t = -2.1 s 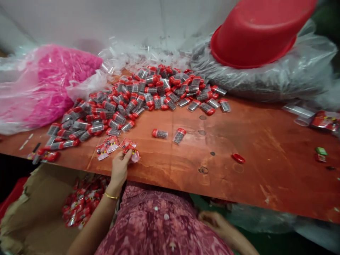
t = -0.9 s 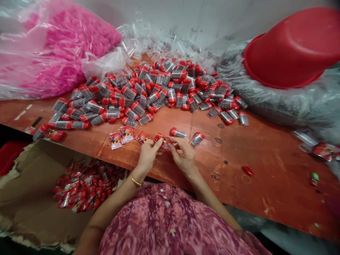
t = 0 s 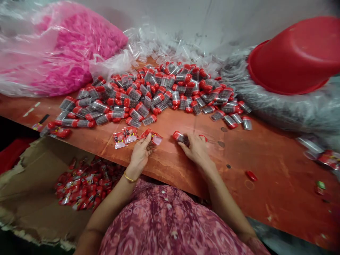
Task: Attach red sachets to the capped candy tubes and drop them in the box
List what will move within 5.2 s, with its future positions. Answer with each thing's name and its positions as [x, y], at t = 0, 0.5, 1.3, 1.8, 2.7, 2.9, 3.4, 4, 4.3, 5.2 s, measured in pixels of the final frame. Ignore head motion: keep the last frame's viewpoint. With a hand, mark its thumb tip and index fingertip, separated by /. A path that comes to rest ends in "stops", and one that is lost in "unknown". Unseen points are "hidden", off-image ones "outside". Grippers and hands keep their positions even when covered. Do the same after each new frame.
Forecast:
red printed sachet: [154, 138] [156, 141] [155, 138] [159, 137] [162, 133] [164, 137] [147, 141] hidden hidden hidden
red-capped clear candy tube: [181, 138] [173, 150] [164, 146] [167, 146] [167, 143] [167, 141] [150, 143] hidden hidden hidden
red printed sachet: [144, 135] [144, 135] [144, 135] [144, 135] [144, 135] [144, 135] [145, 138] [146, 140] [150, 142] [154, 144]
left hand: [153, 133]/[152, 138] [157, 138]/[156, 141] [163, 137]/[160, 140] [168, 141]/[168, 144] [173, 142]/[175, 144] [174, 143]/[179, 144] [151, 144]/[153, 143] [148, 147]/[148, 139] [151, 147]/[154, 143] [151, 140]/[152, 137]
right hand: [179, 143]/[181, 138] [173, 156]/[171, 146] [162, 152]/[162, 140] [166, 150]/[167, 141] [173, 152]/[170, 155] [173, 147]/[170, 150] [172, 145]/[174, 149] [158, 141]/[158, 135] [159, 143]/[159, 139] [158, 141]/[158, 136]

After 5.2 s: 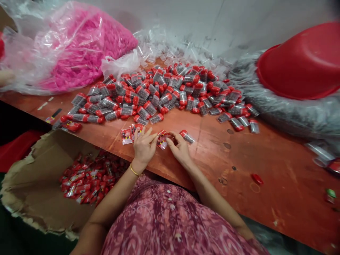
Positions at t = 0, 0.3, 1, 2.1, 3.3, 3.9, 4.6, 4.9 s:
red printed sachet: [163, 140] [164, 137] [168, 136] [186, 144] [184, 141] [187, 139] [179, 130] [177, 129]
red-capped clear candy tube: [187, 137] [187, 137] [187, 137] [196, 156] [197, 162] [193, 154] [185, 142] [185, 143]
left hand: [158, 137]/[159, 135] [163, 139]/[163, 136] [169, 135]/[166, 139] [182, 136]/[180, 145] [183, 136]/[178, 142] [188, 140]/[182, 143] [187, 136]/[186, 138] [186, 138]/[188, 139]
right hand: [165, 139]/[165, 134] [172, 136]/[171, 144] [178, 139]/[177, 141] [193, 156]/[193, 157] [194, 163]/[194, 164] [193, 154]/[191, 155] [185, 145]/[183, 145] [183, 145]/[181, 146]

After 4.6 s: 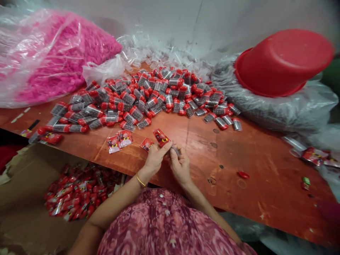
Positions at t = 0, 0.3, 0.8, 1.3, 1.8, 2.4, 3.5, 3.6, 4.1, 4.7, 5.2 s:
red printed sachet: [161, 137] [160, 137] [162, 136] [168, 144] [166, 149] [167, 150] [165, 150] stops
red-capped clear candy tube: [171, 147] [170, 149] [165, 147] [169, 147] [167, 151] stops
left hand: [172, 141]/[172, 143] [171, 143]/[174, 143] [170, 144]/[173, 144] [170, 149]/[171, 139] [166, 155]/[168, 145] [160, 155]/[164, 148] [167, 155]/[168, 149] [168, 155]/[168, 150] [167, 154]/[166, 152] [167, 154]/[168, 150] [160, 155]/[165, 145]
right hand: [172, 150]/[170, 150] [169, 151]/[168, 151] [169, 150]/[166, 153] [168, 149]/[166, 144] [168, 156]/[165, 146] [166, 156]/[165, 153] [170, 155]/[165, 154] [169, 155]/[165, 153] [168, 154]/[164, 155] [167, 154]/[165, 155] [161, 156]/[163, 151]

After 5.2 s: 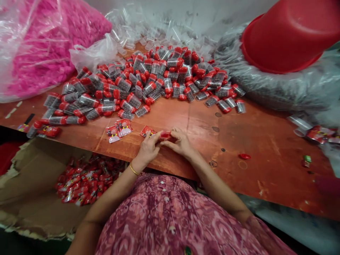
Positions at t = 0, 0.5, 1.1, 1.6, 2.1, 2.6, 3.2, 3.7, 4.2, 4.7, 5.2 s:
red printed sachet: [166, 135] [163, 129] [165, 131] [164, 136] [164, 134] [167, 128] [159, 125] [171, 135] [160, 136] [161, 136] [170, 136]
red-capped clear candy tube: [166, 137] [165, 136] [169, 145] [164, 148] [165, 146] [168, 140] [183, 134] [191, 129] [190, 132] [189, 134] [174, 140]
left hand: [161, 142]/[164, 132] [165, 135]/[166, 132] [171, 134]/[169, 137] [165, 133]/[165, 141] [164, 132]/[164, 139] [165, 127]/[166, 132] [159, 119]/[159, 125] [169, 137]/[166, 133] [160, 132]/[154, 130] [160, 129]/[155, 128] [169, 132]/[163, 128]
right hand: [161, 143]/[163, 138] [162, 138]/[162, 139] [175, 141]/[170, 141] [171, 145]/[167, 146] [173, 140]/[171, 146] [163, 144]/[164, 143] [183, 138]/[185, 140] [177, 132]/[177, 139] [186, 135]/[177, 127] [192, 137]/[189, 141] [171, 138]/[169, 135]

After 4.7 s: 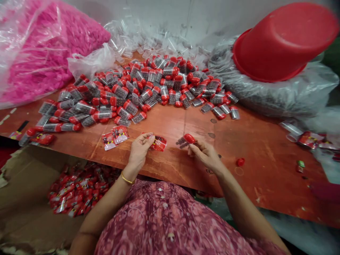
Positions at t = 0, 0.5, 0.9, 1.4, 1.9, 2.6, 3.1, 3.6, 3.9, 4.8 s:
red printed sachet: [158, 143] [166, 143] [166, 140] [159, 148] [152, 133] [154, 137] [155, 138] [157, 140] [158, 140] [160, 145]
red-capped clear candy tube: [185, 141] [170, 147] [170, 145] [163, 154] [186, 101] hidden hidden hidden hidden hidden
red-capped clear candy tube: hidden hidden hidden hidden hidden [190, 131] [187, 144] [174, 148] [174, 149] [176, 153]
left hand: [156, 137]/[152, 135] [166, 139]/[160, 135] [163, 141]/[161, 141] [159, 146]/[156, 147] [149, 130]/[148, 135] [151, 131]/[150, 136] [152, 133]/[152, 139] [153, 135]/[152, 141] [154, 136]/[151, 141] [157, 139]/[154, 143]
right hand: [188, 144]/[186, 147] [168, 145]/[166, 142] [168, 139]/[169, 145] [162, 152]/[161, 155] [182, 105]/[187, 99] [195, 126]/[199, 130] [183, 144]/[181, 143] [170, 151]/[169, 151] [170, 152]/[168, 151] [173, 157]/[172, 155]

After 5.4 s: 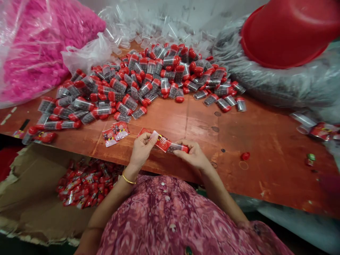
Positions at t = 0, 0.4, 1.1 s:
red printed sachet: [161, 142] [156, 138] [158, 135]
red-capped clear candy tube: [178, 148] [172, 142] [163, 139]
left hand: [159, 136]/[157, 139] [165, 140]/[163, 139] [163, 138]/[165, 141]
right hand: [172, 153]/[172, 150] [169, 145]/[169, 146] [163, 147]/[169, 141]

